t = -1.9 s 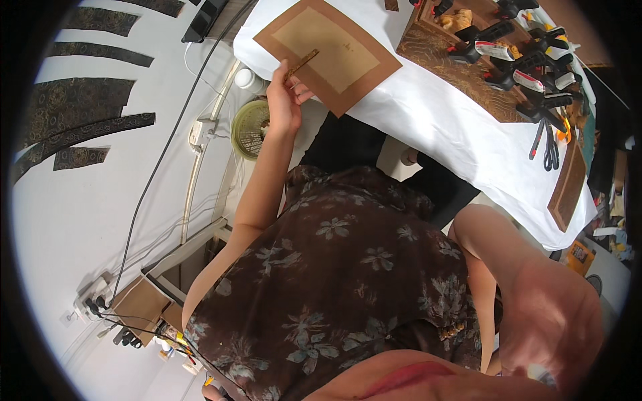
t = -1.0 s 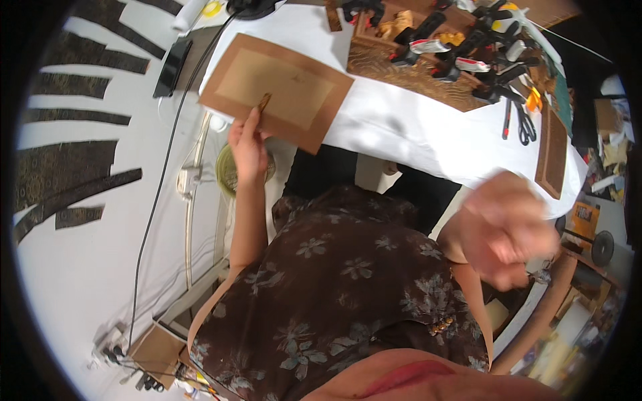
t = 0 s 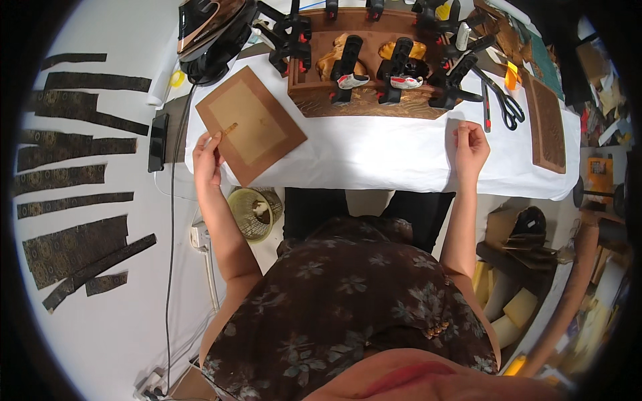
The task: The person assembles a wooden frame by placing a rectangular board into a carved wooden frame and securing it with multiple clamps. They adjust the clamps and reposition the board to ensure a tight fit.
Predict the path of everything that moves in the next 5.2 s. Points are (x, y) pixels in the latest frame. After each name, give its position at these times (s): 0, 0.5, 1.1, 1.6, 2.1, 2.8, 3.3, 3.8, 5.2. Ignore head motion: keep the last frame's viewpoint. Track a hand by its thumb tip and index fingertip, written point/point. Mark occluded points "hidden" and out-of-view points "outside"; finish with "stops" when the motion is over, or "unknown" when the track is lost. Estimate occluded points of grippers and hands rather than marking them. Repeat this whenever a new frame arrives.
brown-bordered lid panel with pull tab: (250, 124) (256, 119) (260, 116) stops
left hand: (217, 134)/(217, 131) (222, 121)/(214, 113) (201, 107)/(199, 125) (197, 109)/(197, 125) (201, 109)/(201, 124) (203, 107)/(203, 122) stops
right hand: (463, 124)/(459, 127) (456, 124)/(454, 129) (470, 115)/(468, 127) (468, 117)/(467, 128) (475, 119)/(473, 128) (471, 117)/(470, 129) (488, 117)/(483, 127) outside outside

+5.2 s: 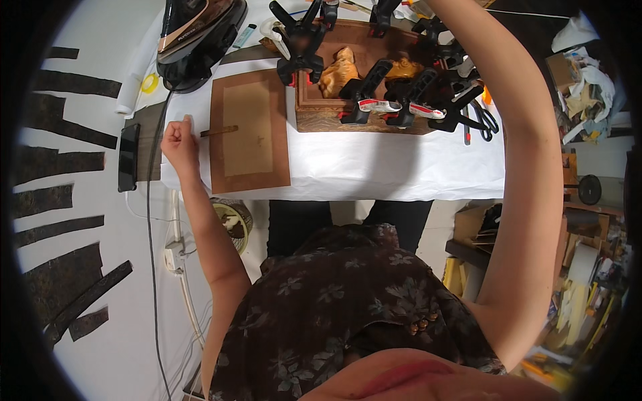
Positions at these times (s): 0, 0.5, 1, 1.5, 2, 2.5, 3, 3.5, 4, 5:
black spring clamp: (429, 26) (429, 26) (431, 31) (430, 29) (426, 25) (413, 27) (433, 26) (433, 26) (433, 26) hidden
left hand: (185, 117)/(185, 134) (187, 115)/(187, 131) (183, 117)/(183, 134) (183, 115)/(183, 132) (184, 116)/(183, 133) (183, 117)/(182, 133) (187, 112)/(186, 129) (177, 128)/(177, 144) (173, 132)/(174, 147) (179, 134)/(183, 145)
right hand: outside outside (442, 40)/(433, 16) (444, 30)/(434, 8) (443, 29)/(434, 10) (426, 30)/(418, 23) outside/(480, 2) (467, 148)/(468, 145) (439, 156)/(448, 151) (448, 139)/(451, 139)

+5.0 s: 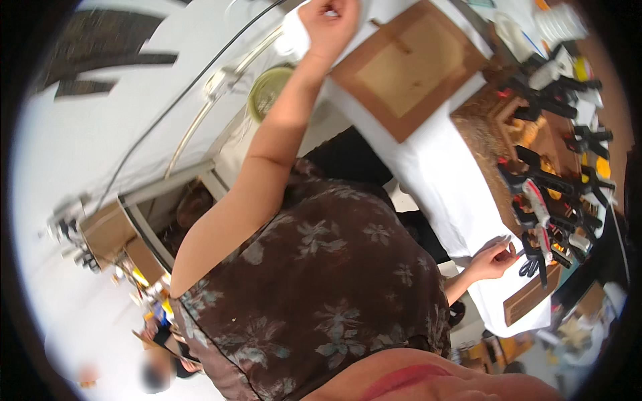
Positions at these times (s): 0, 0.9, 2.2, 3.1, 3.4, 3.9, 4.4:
tan cardboard sheet: hidden hidden (307, 79) (400, 119) (455, 208) (421, 213) (443, 231)
left hand: outside/(338, 11) (363, 90)/(364, 92) (280, 97)/(281, 95) (298, 89)/(311, 89) (335, 106)/(337, 105) (387, 79)/(388, 72) (392, 63)/(388, 57)
right hand: (509, 241)/(510, 243) (527, 238)/(526, 241) (516, 244)/(515, 246) (424, 200)/(425, 191) (438, 211)/(440, 205) (408, 208)/(419, 191) (443, 213)/(438, 202)

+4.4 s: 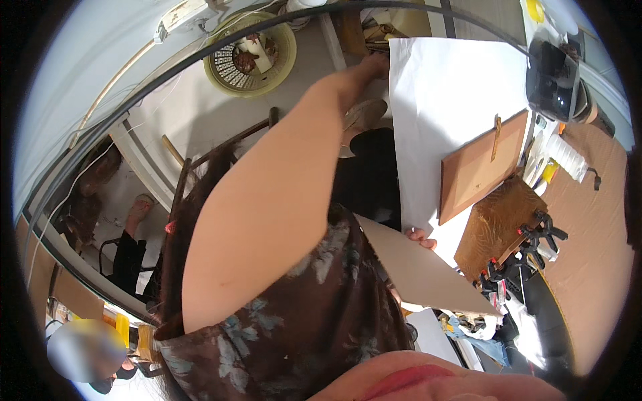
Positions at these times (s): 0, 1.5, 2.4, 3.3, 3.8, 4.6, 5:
tan cardboard sheet: (421, 271) (378, 282) (482, 184) (477, 175) (478, 179) (479, 225) (479, 225)
tan cardboard sheet: hidden (469, 119) (444, 113) (316, 158) (301, 199) (465, 284) (502, 330)
left hand: (399, 72)/(394, 60) (505, 105)/(507, 102) (577, 31)/(581, 42) (385, 75)/(398, 73) (350, 140)/(357, 139) (430, 298)/(487, 300) (513, 323)/(531, 332)
right hand: (423, 256)/(421, 248) (387, 269)/(385, 262) (444, 217)/(443, 201) (446, 216)/(445, 207) (452, 231)/(451, 226) (444, 297)/(442, 288) (477, 323)/(483, 316)

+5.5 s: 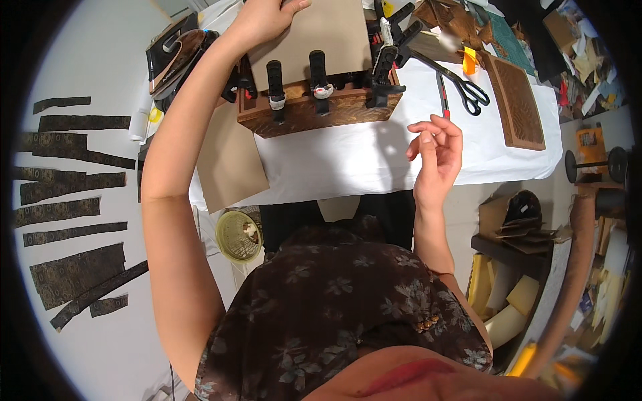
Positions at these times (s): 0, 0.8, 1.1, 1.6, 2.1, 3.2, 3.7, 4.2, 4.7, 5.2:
tan cardboard sheet: (313, 38) (321, 57) (316, 56) (310, 61) (316, 63) (311, 63) stops
black spring clamp: hidden hidden hidden (251, 23) (251, 23) (255, 21) (171, 89) (208, 129) (231, 141) (231, 141)
black spring clamp: hidden hidden (304, 16) (304, 16) (304, 16) hidden (253, 27) (347, 55) (434, 104) (425, 104)
left hand: outside (309, 44)/(315, 30) (294, 54)/(315, 24) (289, 43)/(286, 19) (303, 48)/(298, 26) outside (184, 80)/(170, 80) (213, 134)/(196, 120) (318, 24)/(313, 22) (323, 29)/(330, 16)
right hand: (426, 133)/(431, 118) (401, 139)/(405, 125) (421, 87)/(420, 81) outside (351, 9)/outside (438, 54)/(458, 40) (243, 24)/(258, 5) outside (416, 127)/(457, 113) (419, 127)/(451, 111)

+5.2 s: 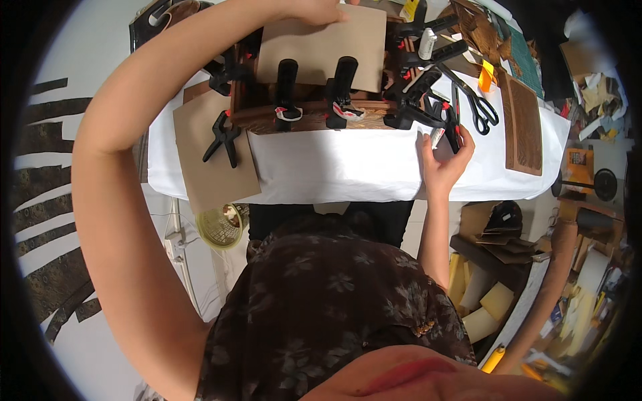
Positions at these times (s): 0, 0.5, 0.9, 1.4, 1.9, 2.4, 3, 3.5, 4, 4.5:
tan cardboard sheet: (323, 48) (331, 60) (335, 63) (333, 58) (338, 62) (338, 63) (348, 66) (338, 65) (360, 62) (358, 65)
black spring clamp: (423, 23) (423, 23) (423, 23) (409, 29) (473, 84) hidden hidden hidden hidden hidden
black spring clamp with white label: (428, 49) (428, 49) (428, 49) (428, 49) (428, 49) (430, 52) (443, 83) hidden hidden hidden
black spring clamp: (413, 104) (413, 104) (413, 104) (413, 104) (413, 104) (413, 104) (413, 104) (428, 98) (444, 105) hidden
left hand: (344, 16)/(353, 3) (304, 79)/(361, 17) (304, 82)/(361, 27) (305, 90)/(367, 29) (307, 92)/(370, 32) (311, 86)/(383, 38) (316, 90)/(377, 43) (331, 93)/(381, 54) (323, 79)/(369, 44) (327, 62)/(377, 43)
right hand: (427, 138)/(463, 128) (428, 137)/(460, 127) (440, 136)/(461, 129) (420, 8)/(451, 15) (467, 70)/(481, 70) (470, 3)/(425, 30) (437, 91)/(445, 78) (516, 103)/(457, 87) (430, 99)/(446, 87) (386, 80)/(386, 57)

